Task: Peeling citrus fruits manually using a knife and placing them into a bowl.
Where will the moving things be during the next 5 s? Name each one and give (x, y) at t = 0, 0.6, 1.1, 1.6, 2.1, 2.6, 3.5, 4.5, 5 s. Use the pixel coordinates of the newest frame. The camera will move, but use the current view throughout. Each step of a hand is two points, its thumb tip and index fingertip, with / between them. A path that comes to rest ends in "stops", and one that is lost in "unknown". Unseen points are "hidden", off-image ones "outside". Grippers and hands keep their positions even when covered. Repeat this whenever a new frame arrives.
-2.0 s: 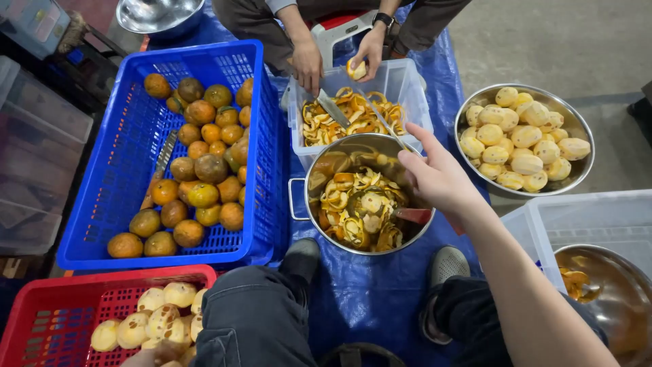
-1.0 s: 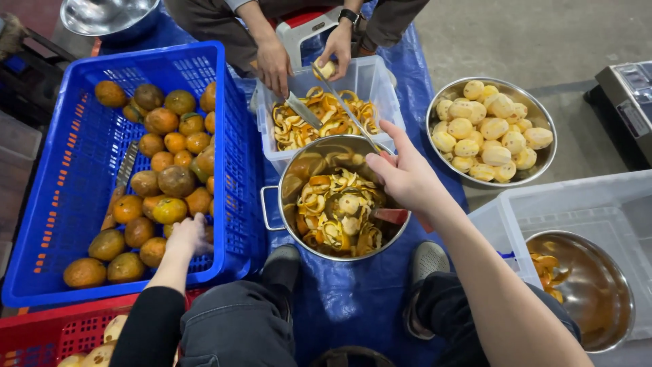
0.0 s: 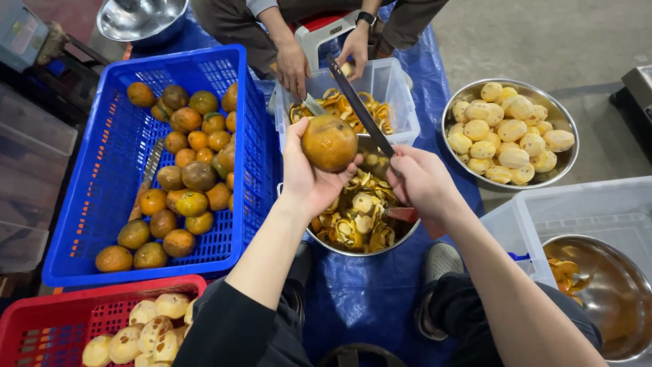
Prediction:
red-handled knife: (381, 141) (343, 157) (331, 140) (342, 134) (349, 129) (388, 124) (335, 147) (333, 136) (341, 123)
orange citrus fruit: (329, 143) (319, 135) (332, 142) (338, 148) (339, 149) (344, 154) (317, 126) (308, 124) (318, 128)
left hand: (309, 115)/(333, 127) (293, 108)/(322, 123) (296, 108)/(330, 117) (316, 113)/(340, 126) (327, 113)/(345, 132) (344, 125)/(345, 117) (287, 108)/(314, 112) (283, 106)/(305, 109) (289, 101)/(316, 108)
right hand: (393, 158)/(381, 169) (375, 178)/(362, 160) (366, 166)/(366, 137) (371, 164)/(360, 132) (383, 151)/(365, 128) (398, 132)/(390, 119) (358, 179)/(353, 153) (357, 169)/(351, 142) (369, 163)/(360, 138)

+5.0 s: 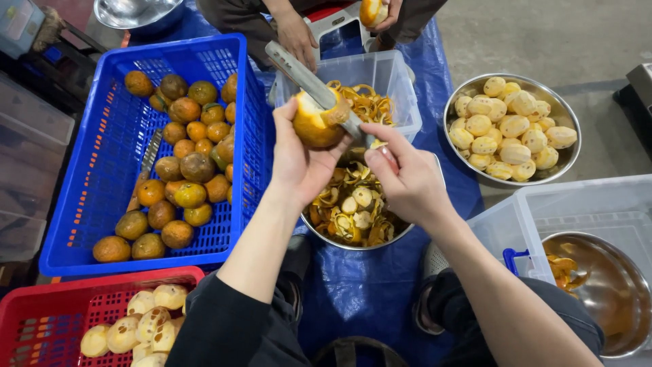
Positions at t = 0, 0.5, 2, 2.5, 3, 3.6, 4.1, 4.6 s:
red-handled knife: (342, 115) (346, 124) (343, 123) (346, 122) (350, 126) (361, 132) stops
orange citrus fruit: (320, 119) (299, 102) (306, 111) (303, 106) (296, 111) (288, 103) (303, 117) (302, 114)
left hand: (290, 91)/(317, 100) (268, 85)/(296, 93) (258, 91)/(307, 95) (285, 96)/(302, 99) (264, 97)/(305, 99) (269, 89)/(301, 86) (278, 96)/(313, 108) (289, 100)/(315, 105)
right hand: (370, 156)/(362, 131) (375, 164)/(366, 137) (376, 160)/(366, 133) (377, 164)/(367, 134) (385, 161)/(374, 137) (390, 166)/(383, 136) stops

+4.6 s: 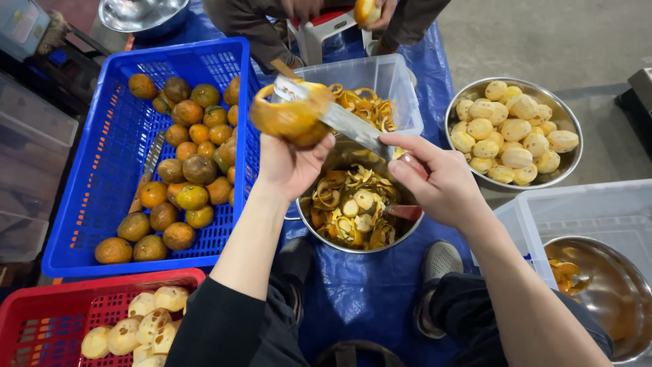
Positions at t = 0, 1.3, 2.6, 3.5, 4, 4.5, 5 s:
red-handled knife: (360, 131) (397, 133) (368, 128) (363, 131) (365, 141) (368, 139) (374, 141)
orange citrus fruit: (305, 116) (333, 115) (320, 110) (314, 115) (318, 115) (314, 120) (307, 111)
left hand: (291, 103)/(317, 108) (322, 105)/(336, 106) (310, 97)/(331, 107) (303, 94)/(328, 109) (295, 89)/(326, 103) (300, 93)/(328, 107) (283, 88)/(315, 107)
right hand: (395, 165)/(384, 138) (405, 147)/(396, 123) (393, 159)/(387, 132) (396, 160)/(388, 133) (388, 169)/(386, 136) (394, 165)/(391, 136) (399, 167)/(395, 137)

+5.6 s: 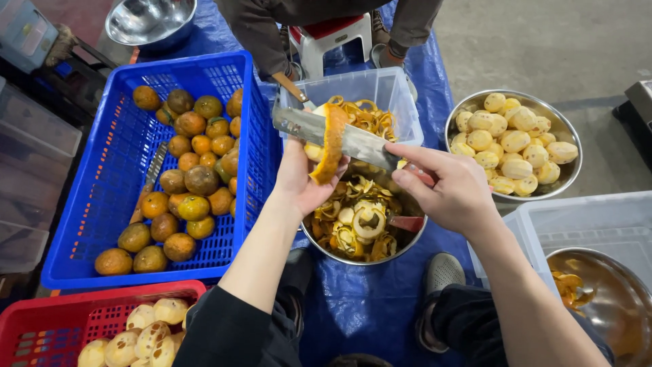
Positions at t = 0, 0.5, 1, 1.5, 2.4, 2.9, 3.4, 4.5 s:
red-handled knife: (369, 148) (373, 153) (374, 148) (371, 159) (373, 157) (373, 151) (371, 159) (379, 156)
left hand: (309, 108)/(333, 128) (308, 106)/(335, 126) (308, 104)/(334, 124) (300, 102)/(333, 116) (306, 104)/(337, 118) (312, 108)/(337, 124) (313, 108)/(340, 120) (302, 107)/(326, 109)

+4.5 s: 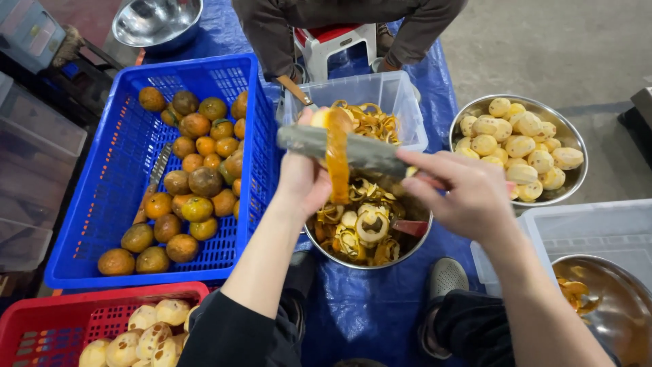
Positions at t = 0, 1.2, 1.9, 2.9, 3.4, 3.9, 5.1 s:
red-handled knife: (385, 160) (373, 153) (375, 156) (374, 152) (377, 160) (365, 150) (376, 173)
orange citrus fruit: (330, 137) (335, 138) (327, 143) (331, 144) (317, 135) (335, 143) (335, 152)
right hand: (405, 180)/(400, 155) (396, 180)/(391, 153) (407, 181)/(397, 157) (404, 178)/(398, 153) (401, 183)/(395, 159) (395, 179)/(387, 152) (394, 185)/(383, 166)

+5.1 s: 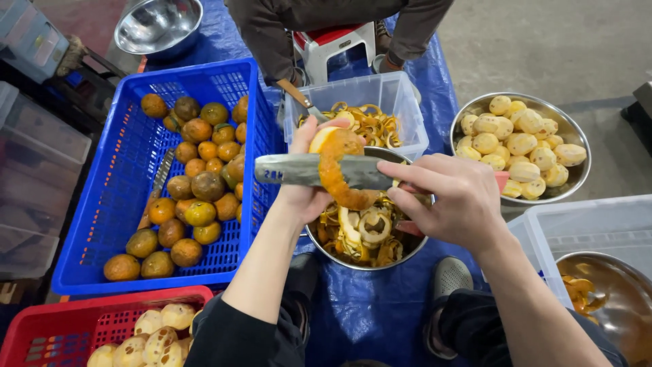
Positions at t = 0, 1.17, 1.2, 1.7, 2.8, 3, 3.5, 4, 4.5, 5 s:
red-handled knife: (375, 173) (386, 165) (385, 165) (379, 159) (403, 141) (371, 150) (354, 177) (355, 175) (355, 161) (364, 152)
orange citrus fruit: (334, 154) (317, 139) (318, 139) (329, 144) (321, 151) (320, 150) (313, 145) (313, 145) (308, 138) (327, 154)
left hand: (306, 121)/(339, 118) (288, 113)/(318, 108) (289, 114)/(319, 109) (307, 117)/(335, 116) (295, 122)/(325, 133) (295, 119)/(323, 127) (284, 120)/(315, 129) (285, 120)/(317, 128) (280, 117)/(313, 118) (310, 120)/(339, 132)
right hand: (393, 185)/(382, 166) (410, 182)/(400, 157) (408, 182)/(399, 156) (401, 183)/(396, 138) (404, 167)/(404, 152) (390, 186)/(390, 152) (380, 205)/(373, 183) (379, 202)/(374, 179) (376, 191)/(372, 163) (389, 179)/(381, 146)

